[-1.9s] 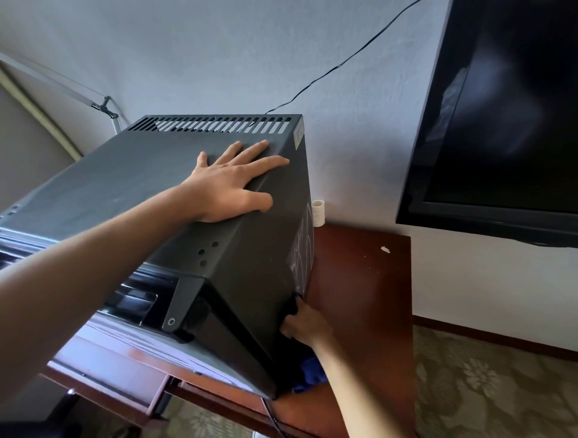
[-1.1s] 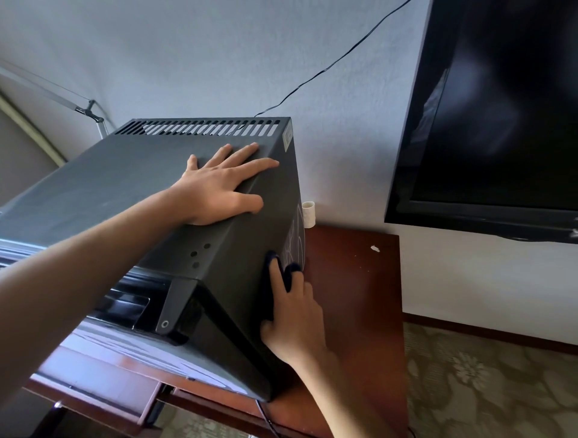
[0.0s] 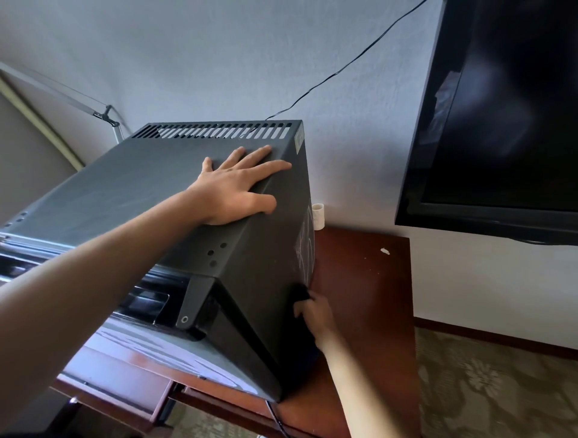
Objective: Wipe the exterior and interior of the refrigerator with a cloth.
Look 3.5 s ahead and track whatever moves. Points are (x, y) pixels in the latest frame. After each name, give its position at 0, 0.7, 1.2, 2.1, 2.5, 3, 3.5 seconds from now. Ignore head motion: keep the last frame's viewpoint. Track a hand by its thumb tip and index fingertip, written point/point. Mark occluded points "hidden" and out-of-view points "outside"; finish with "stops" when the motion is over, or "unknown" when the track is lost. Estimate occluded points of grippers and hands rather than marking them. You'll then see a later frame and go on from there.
blue cloth: (298, 330) (277, 288) (317, 170) (297, 262) (308, 293) (307, 294) (277, 301)
right hand: (299, 320)/(292, 308) (250, 316)/(262, 280) (310, 173)/(314, 165) (280, 279)/(292, 249) (301, 294)/(306, 283) (308, 265)/(300, 273) (252, 333)/(266, 288)

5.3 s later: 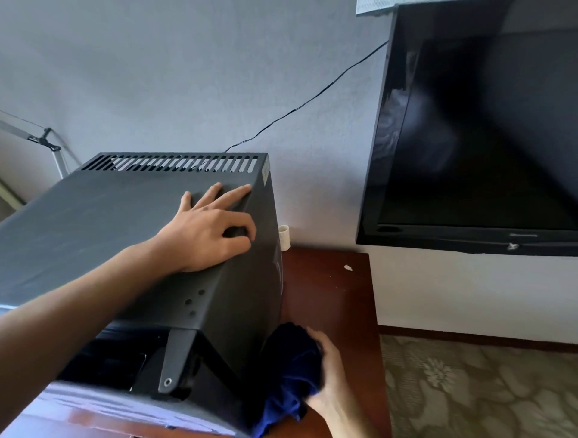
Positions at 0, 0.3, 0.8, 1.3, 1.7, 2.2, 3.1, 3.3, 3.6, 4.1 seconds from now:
blue cloth: (289, 372) (296, 343) (284, 286) (283, 234) (310, 256) (281, 261) (285, 265) (268, 279) (293, 396) (269, 369)
left hand: (245, 241)/(256, 237) (249, 240)/(267, 218) (275, 205)/(279, 168) (274, 201)/(279, 193) (276, 202)/(279, 201) (277, 206)/(272, 217) (271, 208)/(270, 216) (269, 209)/(271, 215) (271, 200)/(277, 201) (222, 250)/(201, 216)
right hand: (300, 337)/(288, 337) (294, 336)/(293, 325) (281, 280)/(287, 262) (285, 224)/(286, 224) (317, 241)/(317, 237) (288, 245)/(289, 245) (282, 270)/(283, 256) (274, 316)/(272, 294) (300, 392)/(278, 368) (266, 349)/(270, 337)

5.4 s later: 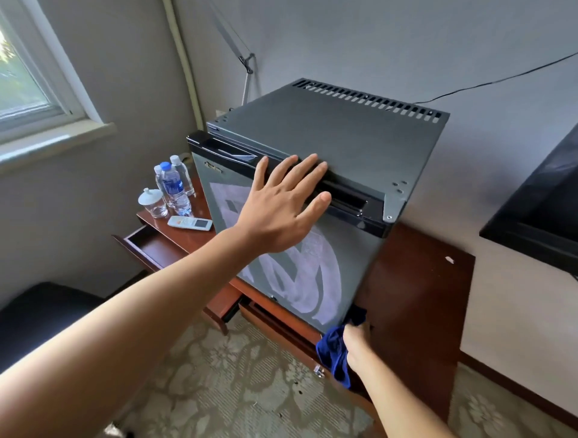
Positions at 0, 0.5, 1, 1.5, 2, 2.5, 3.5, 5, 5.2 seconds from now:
blue cloth: (336, 350) (377, 298) (228, 368) (238, 416) (158, 417) (83, 354) (165, 345) (180, 355) (171, 349)
gray mini fridge door: (275, 248) (275, 248) (267, 239) (240, 263) (240, 280) (233, 272) stops
left hand: (324, 192)/(322, 162) (247, 158)/(263, 150) (225, 160)/(247, 153) (186, 177)/(214, 178) (180, 219)/(212, 212) (155, 242)/(199, 217) (163, 237)/(200, 215) stops
right hand: (345, 318)/(354, 318) (408, 282)/(410, 276) (225, 385)/(271, 343) (275, 429)/(279, 373) (144, 407)/(198, 364) (75, 337)/(133, 327) (180, 339)/(175, 341) (187, 349)/(192, 348) (178, 347)/(179, 341)

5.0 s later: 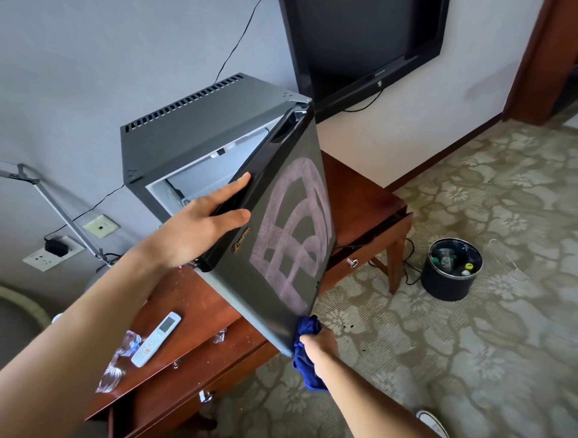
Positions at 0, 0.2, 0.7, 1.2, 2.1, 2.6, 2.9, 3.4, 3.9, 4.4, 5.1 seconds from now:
blue cloth: (305, 354) (303, 343) (238, 279) (301, 347) (227, 308) (249, 291) (288, 309) (304, 344) (232, 322) (312, 331) (283, 275)
gray mini fridge door: (278, 235) (277, 234) (281, 229) (278, 234) (273, 231) (268, 227) (268, 234) (271, 232) (274, 234) (274, 233) (272, 229)
left hand: (248, 210)/(252, 171) (250, 210)/(253, 171) (254, 198)/(254, 169) (249, 206)/(253, 170) (238, 193)/(249, 169) (237, 198)/(246, 170) (238, 202)/(247, 171) (242, 206)/(249, 169) (241, 211)/(250, 168) (244, 214)/(253, 172) (257, 174)/(257, 166)
right hand: (303, 345)/(303, 340) (303, 336)/(299, 332) (222, 294)/(234, 266) (290, 345)/(295, 330) (232, 343)/(223, 265) (237, 302)/(254, 244) (285, 318)/(294, 275) (305, 337)/(303, 311) (225, 352)/(226, 282) (309, 332)/(311, 306) (278, 294)/(285, 237)

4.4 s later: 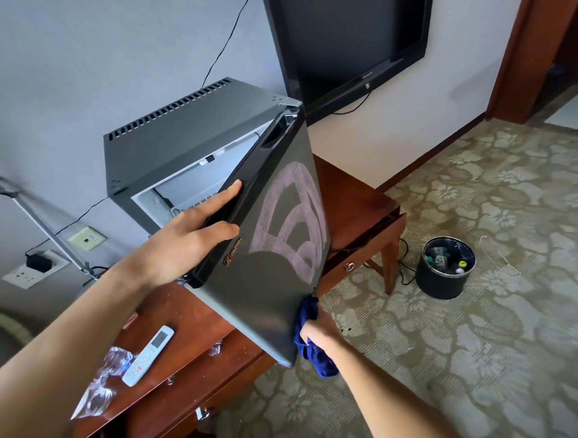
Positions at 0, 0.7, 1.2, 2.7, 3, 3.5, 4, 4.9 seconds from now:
blue cloth: (311, 340) (279, 284) (239, 300) (245, 275) (249, 279) (255, 291) (252, 270) (306, 330)
gray mini fridge door: (269, 242) (266, 238) (262, 229) (265, 216) (269, 216) (267, 218) (264, 214) (271, 217)
left hand: (237, 224)/(245, 179) (249, 181)/(249, 172) (243, 185)/(243, 168) (232, 185)/(236, 165) (234, 186)/(238, 164) (235, 186)/(238, 164) (231, 185)/(236, 164) (236, 181)/(240, 162)
right hand: (308, 340)/(309, 313) (275, 305)/(280, 244) (248, 333)/(225, 261) (260, 308)/(230, 233) (264, 311)/(238, 233) (262, 326)/(245, 249) (270, 292)/(248, 223) (295, 315)/(302, 305)

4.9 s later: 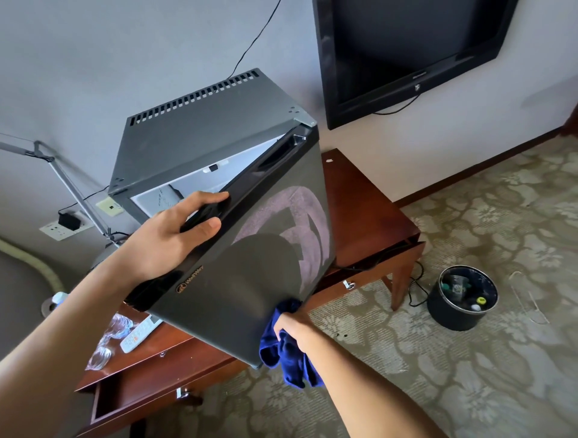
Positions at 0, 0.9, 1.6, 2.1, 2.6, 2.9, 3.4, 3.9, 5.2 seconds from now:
blue cloth: (284, 350) (292, 312) (265, 232) (325, 172) (256, 377) (313, 365) (284, 334) (293, 307) (318, 282)
gray mini fridge door: (248, 257) (248, 255) (239, 257) (247, 258) (259, 257) (262, 251) (250, 238) (240, 232) (259, 228)
left hand: (217, 217)/(228, 193) (229, 219)/(241, 186) (216, 206)/(236, 188) (221, 214)/(237, 190) (223, 210)/(233, 185) (258, 185)/(261, 160) (252, 180)/(260, 155) (244, 177)/(254, 154) (240, 163)/(230, 187)
right hand: (277, 333)/(287, 322) (287, 298)/(293, 293) (244, 255)/(266, 219) (321, 164)/(327, 150) (248, 369)/(243, 347) (312, 324)/(300, 342) (283, 312)/(291, 308) (296, 278)/(298, 289) (318, 266)/(327, 261)

